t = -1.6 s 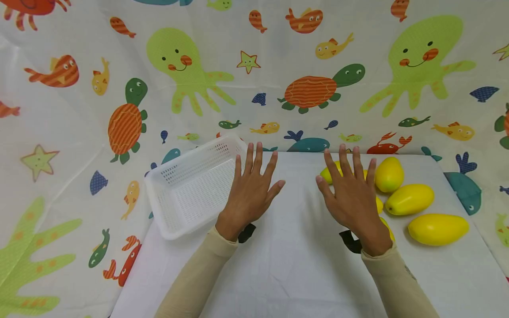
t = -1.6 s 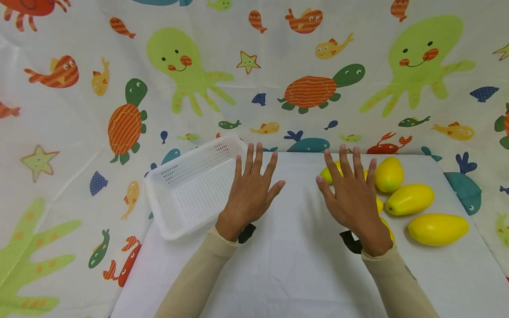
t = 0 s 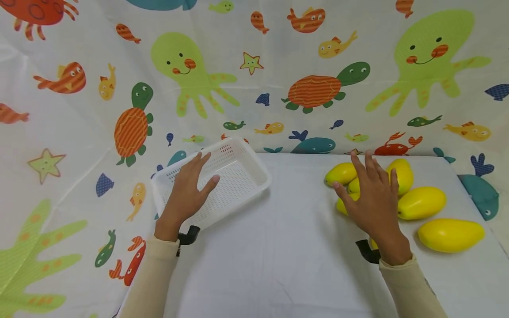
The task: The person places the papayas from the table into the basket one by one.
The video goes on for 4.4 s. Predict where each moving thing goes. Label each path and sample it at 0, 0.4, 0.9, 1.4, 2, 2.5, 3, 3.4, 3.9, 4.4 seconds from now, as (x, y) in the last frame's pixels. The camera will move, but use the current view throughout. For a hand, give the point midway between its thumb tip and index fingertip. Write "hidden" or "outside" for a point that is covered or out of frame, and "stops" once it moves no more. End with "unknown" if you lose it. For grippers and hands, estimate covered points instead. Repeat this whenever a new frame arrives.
left hand: (209, 166) (186, 166) (172, 168) (167, 171) (166, 181) (167, 192) (169, 195) (169, 195) (171, 197) (175, 198)
right hand: (340, 170) (350, 172) (358, 179) (362, 185) (365, 189) (363, 194) (363, 201) (363, 214) (371, 228) (372, 234)

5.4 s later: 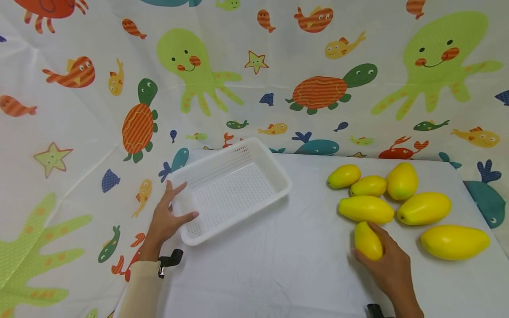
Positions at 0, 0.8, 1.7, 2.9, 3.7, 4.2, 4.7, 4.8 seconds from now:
white plastic basket: (229, 191) (235, 193) (237, 196) (244, 200) (248, 201) (251, 201) stops
medium yellow papaya: (368, 242) (356, 234) (332, 219) (303, 198) (284, 190) (269, 190) (258, 194) (256, 195)
left hand: (186, 199) (189, 202) (186, 203) (195, 208) (198, 208) stops
right hand: (358, 237) (346, 229) (320, 216) (290, 196) (271, 190) (257, 191) (245, 195) (243, 196)

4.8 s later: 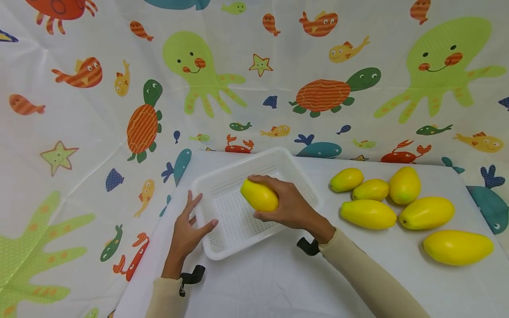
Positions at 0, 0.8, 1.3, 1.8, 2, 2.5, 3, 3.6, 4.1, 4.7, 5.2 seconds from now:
medium yellow papaya: (260, 196) (253, 205) (251, 208) (252, 212) (252, 214) (252, 218) (253, 220) (254, 222) (256, 223) (262, 224) (262, 224)
right hand: (246, 197) (239, 208) (238, 212) (239, 217) (239, 220) (239, 224) (240, 226) (243, 228) (245, 227) (247, 217) (260, 204)

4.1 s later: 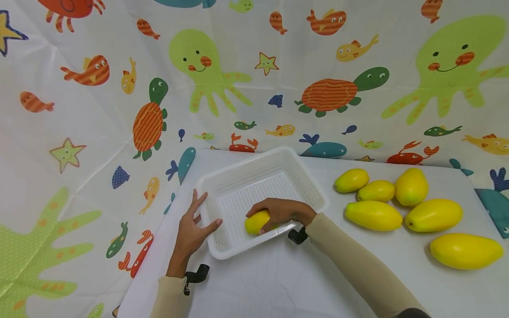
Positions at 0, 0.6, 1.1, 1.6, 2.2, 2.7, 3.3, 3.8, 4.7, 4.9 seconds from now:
right hand: (249, 226) (251, 216) (264, 203) (284, 191) (317, 184) (347, 181) (367, 185) (370, 192) (368, 205) (365, 210)

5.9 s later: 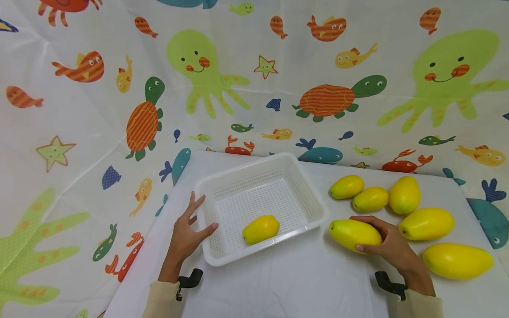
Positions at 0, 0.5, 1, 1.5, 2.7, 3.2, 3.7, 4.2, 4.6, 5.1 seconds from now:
long yellow papaya: (356, 236) (352, 233) (340, 219) (326, 210) (299, 206) (295, 208) (292, 212) (290, 215) (285, 218) (285, 213)
right hand: (352, 231) (348, 227) (336, 215) (321, 207) (292, 206) (287, 209) (285, 213) (286, 213) (287, 215) (290, 205)

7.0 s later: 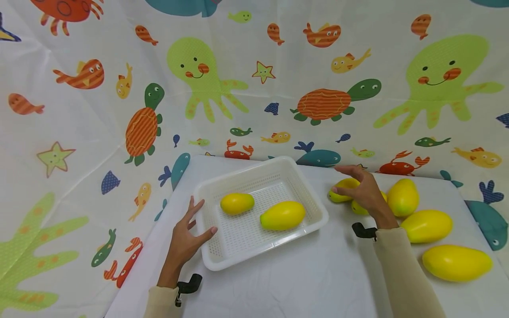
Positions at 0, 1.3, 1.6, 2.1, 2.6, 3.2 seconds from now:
right hand: (331, 177) (329, 188) (325, 195) (324, 201) (327, 198) (330, 189)

